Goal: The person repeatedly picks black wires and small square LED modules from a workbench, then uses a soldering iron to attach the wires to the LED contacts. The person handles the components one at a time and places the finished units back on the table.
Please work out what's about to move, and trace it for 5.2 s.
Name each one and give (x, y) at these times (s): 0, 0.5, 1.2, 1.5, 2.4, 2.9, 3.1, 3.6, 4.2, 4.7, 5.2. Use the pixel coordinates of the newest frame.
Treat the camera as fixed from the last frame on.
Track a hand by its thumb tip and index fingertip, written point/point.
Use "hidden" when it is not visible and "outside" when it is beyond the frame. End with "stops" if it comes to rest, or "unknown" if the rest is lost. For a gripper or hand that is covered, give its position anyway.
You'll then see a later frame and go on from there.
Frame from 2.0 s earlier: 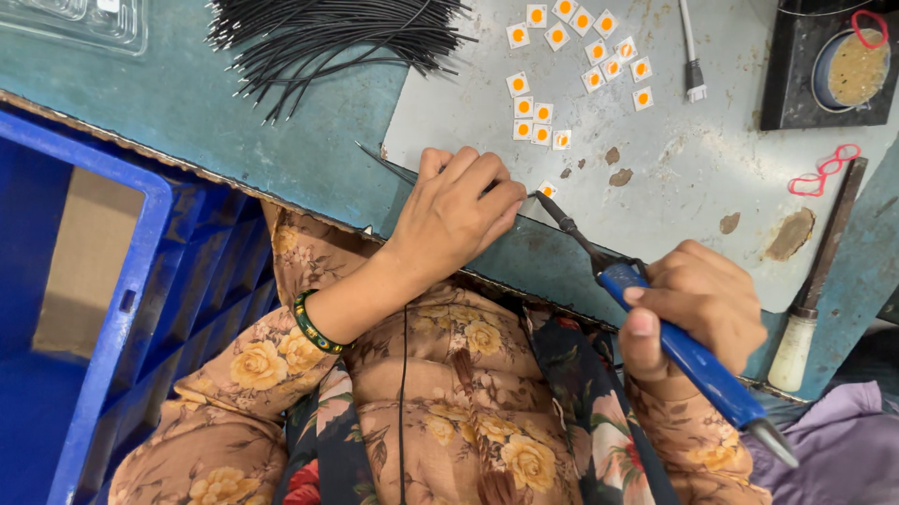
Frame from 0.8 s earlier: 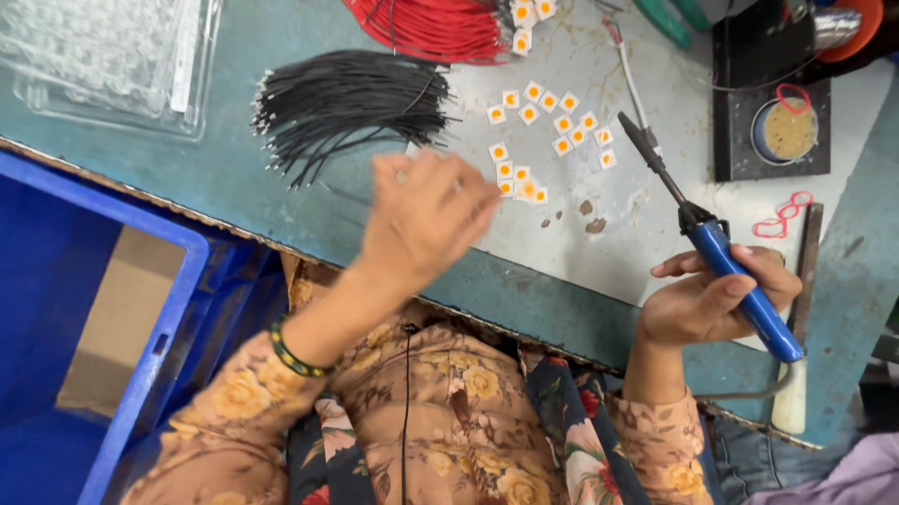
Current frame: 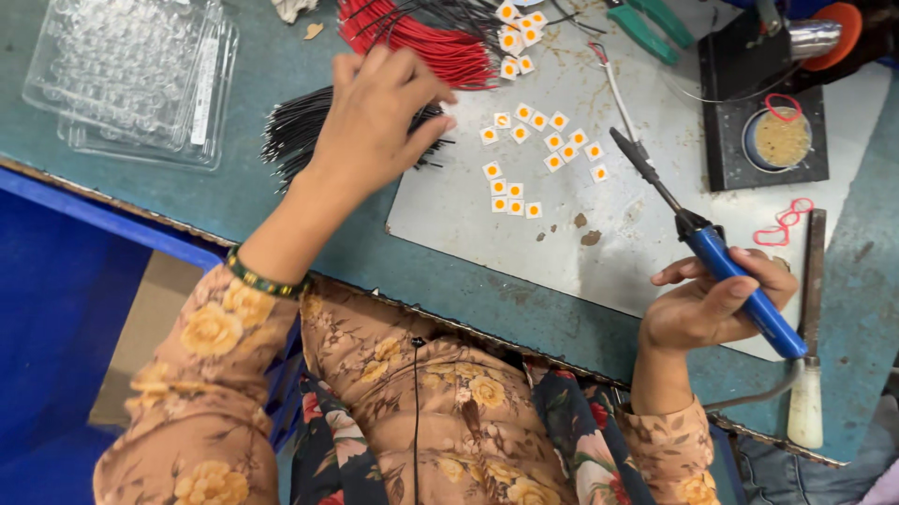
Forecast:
blue soldering iron: (707, 245) (701, 248) (703, 249) (713, 246) (657, 294) (652, 312) (654, 308) (666, 310) (663, 307) (651, 315) (609, 335)
black wire: hidden hidden (422, 208) (457, 191) (393, 257) (408, 259) (424, 258) (429, 258) (417, 245) (412, 253) (409, 251)
square LED module: (515, 206) (515, 206) (515, 206) (515, 206) (515, 206) (496, 266) (502, 269) stops
left hand: (450, 125)/(447, 102) (425, 134)/(410, 133) (494, 200)/(487, 187) (527, 209)/(526, 189) (465, 271)/(463, 260) (484, 277)/(473, 256) (507, 282)/(479, 265) (502, 279)/(495, 257) (483, 265)/(478, 253) (479, 271)/(474, 263) (476, 269)/(473, 261)
right hand: (752, 288)/(739, 259) (755, 274)/(741, 250) (750, 284)/(741, 258) (771, 284)/(748, 259) (707, 320)/(706, 301) (701, 340)/(705, 313) (701, 335)/(705, 310) (719, 335)/(720, 311) (717, 334)/(715, 312) (696, 349)/(700, 324) (644, 374)/(655, 342)

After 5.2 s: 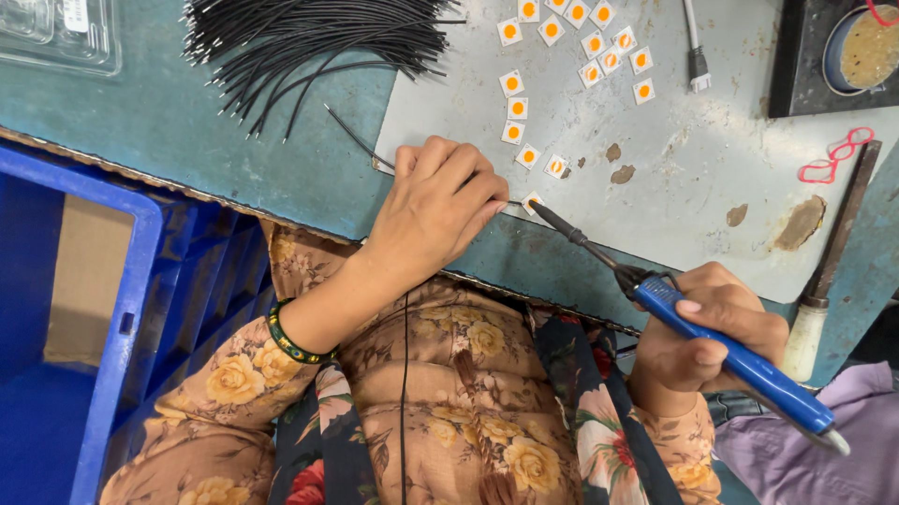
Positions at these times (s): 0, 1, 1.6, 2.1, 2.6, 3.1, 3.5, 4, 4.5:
blue soldering iron: (663, 300) (659, 297) (652, 297) (642, 301) (657, 303) (668, 303) (638, 300) (612, 294) (743, 289)
right hand: (711, 355)/(716, 310) (714, 347)/(718, 305) (702, 346)/(707, 301) (677, 339)/(686, 301) (706, 350)/(715, 314) (720, 345)/(726, 309) (678, 333)/(682, 301) (638, 301)/(654, 297) (833, 325)/(818, 300)

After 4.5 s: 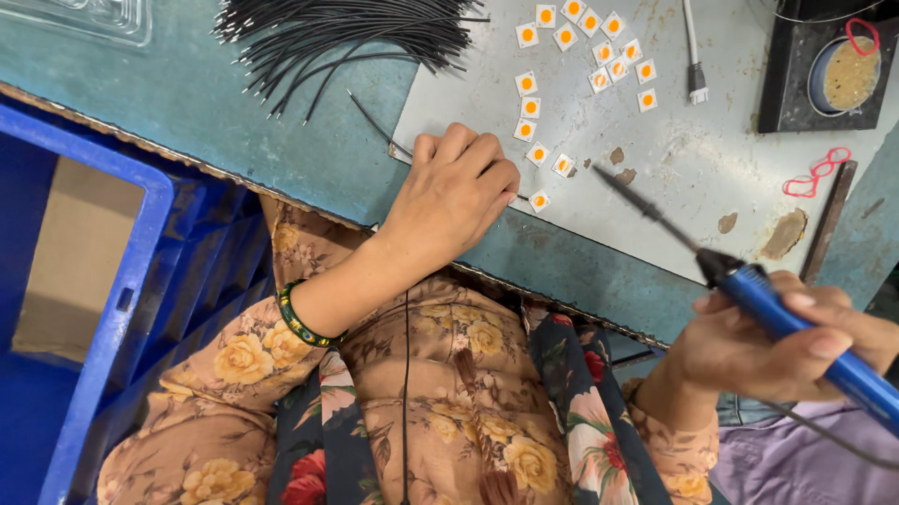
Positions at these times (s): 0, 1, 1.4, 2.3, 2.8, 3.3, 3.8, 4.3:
blue soldering iron: (749, 290) (773, 216) (786, 217) (786, 205) (800, 209) (768, 202) stops
square LED module: (538, 154) (538, 154) (538, 154) (538, 154) (538, 154) (553, 135) (565, 137) (569, 153)
right hand: (835, 326)/(818, 304) (805, 266)/(802, 230) (831, 271)/(812, 233) (836, 253)/(809, 220) (878, 253)/(838, 212) (822, 248)/(794, 217) (843, 249)/(812, 214) (836, 253)/(804, 220)

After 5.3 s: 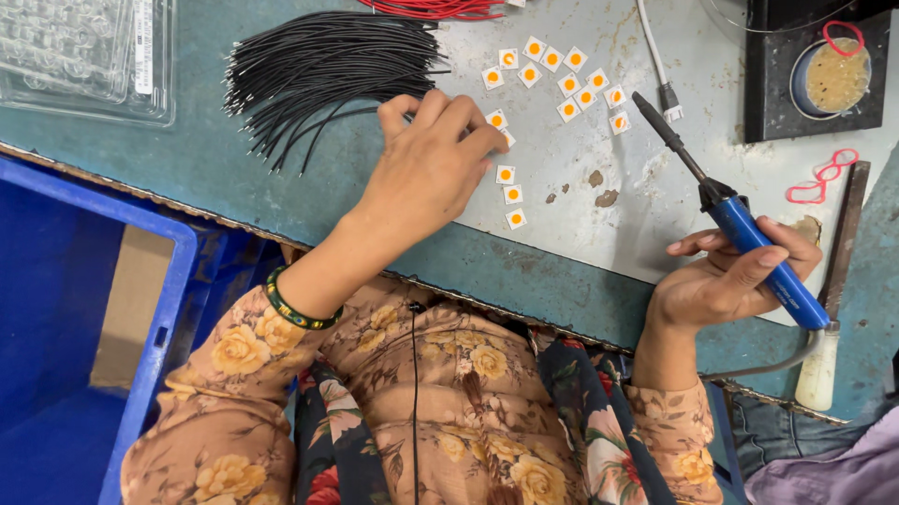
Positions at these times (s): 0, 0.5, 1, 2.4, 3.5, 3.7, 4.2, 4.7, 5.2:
blue soldering iron: (732, 219) (730, 218) (730, 222) (721, 235) (685, 301) (662, 303) (627, 298) (619, 290) (616, 291)
left hand: (486, 168)/(500, 155) (496, 185)/(498, 162) (371, 98)/(368, 100) (469, 209)/(476, 205) (477, 225)/(477, 221) (478, 222)/(480, 218) (473, 216)/(480, 213) stops
right hand: (788, 260)/(763, 233) (786, 260)/(761, 232) (783, 259)/(758, 236) (787, 272)/(764, 247) (771, 335)/(749, 306) (725, 333)/(724, 307) (670, 339)/(679, 300) (658, 327)/(668, 293) (654, 326)/(667, 294)

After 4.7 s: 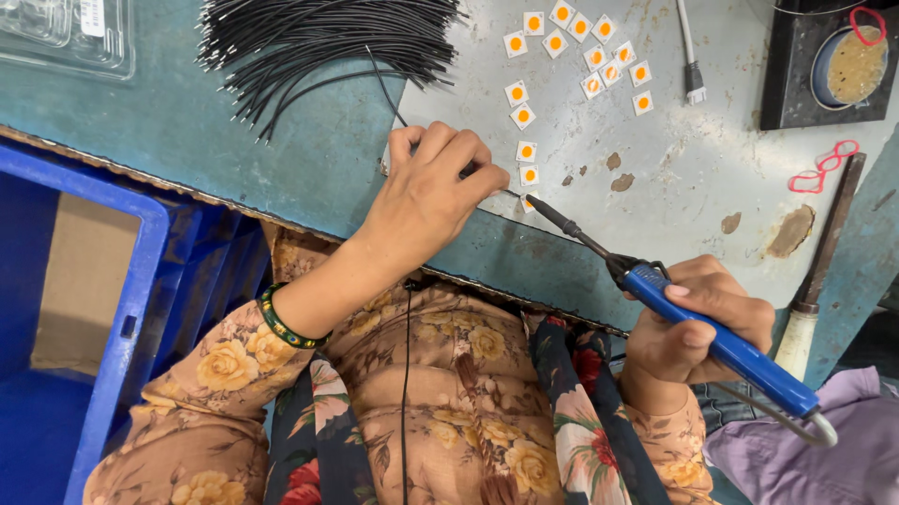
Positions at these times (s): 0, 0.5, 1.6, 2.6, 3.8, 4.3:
blue soldering iron: (652, 288) (649, 288) (628, 300) (642, 300) (697, 304) (704, 232)
right hand: (699, 335)/(701, 293) (695, 334)/(700, 294) (650, 306)/(666, 297) (679, 319)/(685, 297) (763, 319)/(767, 312) (759, 277)/(751, 245)

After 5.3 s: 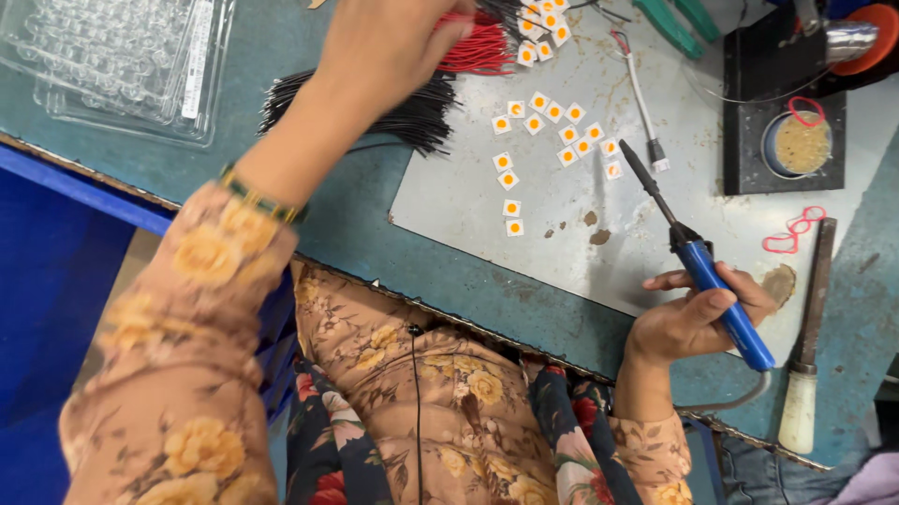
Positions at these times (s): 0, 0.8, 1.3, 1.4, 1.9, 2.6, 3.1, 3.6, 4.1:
blue soldering iron: (695, 258) (682, 250) (683, 257) (682, 257) (660, 276) (605, 281) (600, 279) (597, 278) (587, 276)
black wire: hidden (405, 149) (426, 233) (423, 231) (408, 217) stops
left hand: (440, 52)/(432, 44) (441, 164)/(439, 157) (480, 246)/(473, 237) (476, 244)/(468, 236) (465, 222)/(465, 212) (470, 226)/(467, 219) stops
right hand: (731, 298)/(732, 272) (724, 288)/(716, 264) (729, 296)/(720, 272) (728, 297)/(720, 272) (721, 304)/(710, 284) (646, 313)/(650, 283) (639, 308)/(644, 278) (636, 306)/(641, 278) (618, 294)/(625, 274)

